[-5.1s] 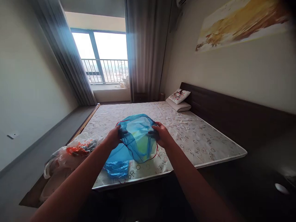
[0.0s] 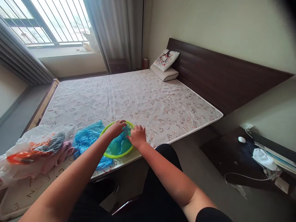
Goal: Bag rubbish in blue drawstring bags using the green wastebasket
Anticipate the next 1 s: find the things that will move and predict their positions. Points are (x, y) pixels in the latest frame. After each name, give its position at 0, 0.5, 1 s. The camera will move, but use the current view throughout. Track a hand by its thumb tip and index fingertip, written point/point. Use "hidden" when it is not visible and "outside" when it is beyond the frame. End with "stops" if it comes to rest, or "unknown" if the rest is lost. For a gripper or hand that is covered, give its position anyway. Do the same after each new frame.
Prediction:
left hand: (123, 128)/(127, 126) (106, 158)/(110, 157) (109, 166)/(113, 163)
right hand: (127, 136)/(132, 133) (126, 145)/(124, 147) (137, 158)/(135, 158)

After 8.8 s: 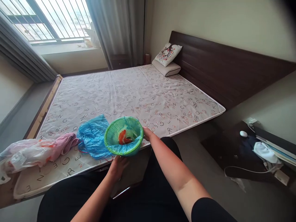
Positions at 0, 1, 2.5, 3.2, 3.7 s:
blue drawstring bag: (124, 139) (117, 144) (121, 148) (122, 141) (120, 144)
green wastebasket: (124, 137) (117, 141) (119, 146) (122, 138) (120, 145)
left hand: (121, 154)/(122, 152) (98, 151)/(97, 150) (102, 152)/(101, 154) (106, 143)/(104, 141) (101, 140)/(99, 138)
right hand: (137, 126)/(137, 128) (137, 132)/(142, 132) (137, 134)/(140, 134) (140, 129)/(143, 126) (137, 130)/(138, 127)

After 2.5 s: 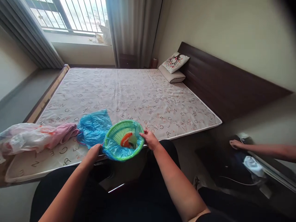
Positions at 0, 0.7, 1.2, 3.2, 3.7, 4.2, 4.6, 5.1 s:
blue drawstring bag: (123, 144) (125, 137) (123, 139) (120, 144) (119, 144) (118, 140) (115, 129) (108, 137)
green wastebasket: (124, 141) (128, 133) (126, 139) (123, 142) (111, 145) stops
left hand: (105, 144)/(103, 147) (110, 137)/(107, 135) (105, 133)/(103, 131) (102, 142)/(100, 143) (100, 138)/(97, 139) (89, 124)/(88, 125) (87, 123)/(86, 125) (82, 127)/(84, 126)
right hand: (140, 133)/(142, 132) (143, 128)/(146, 125) (140, 129)/(141, 126) (136, 144)/(138, 140) (136, 135)/(140, 136) (140, 114)/(142, 114) (136, 109)/(138, 109) (122, 114)/(122, 109)

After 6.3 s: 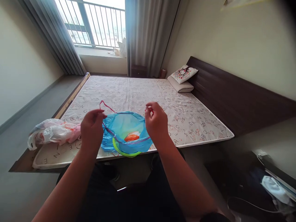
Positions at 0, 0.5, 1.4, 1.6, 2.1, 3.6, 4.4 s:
blue drawstring bag: (129, 133) (131, 140) (136, 145) (136, 146) (133, 144) (128, 147) (129, 153)
left hand: (104, 117)/(105, 115) (124, 119)/(122, 118) (139, 131)/(137, 134) (141, 132)/(140, 136) (130, 126)/(126, 126) (129, 134)/(125, 134) (131, 142)/(127, 142)
right hand: (146, 111)/(143, 108) (124, 115)/(121, 116) (127, 116)/(127, 114) (127, 117)/(127, 116) (134, 129)/(134, 127) (131, 139)/(127, 138) (128, 144)/(126, 136)

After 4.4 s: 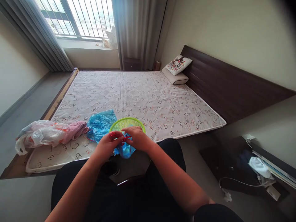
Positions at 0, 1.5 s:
blue drawstring bag: (126, 147) (128, 136)
left hand: (126, 137)/(123, 136) (103, 137)/(100, 139)
right hand: (124, 139)/(121, 131) (153, 120)/(157, 120)

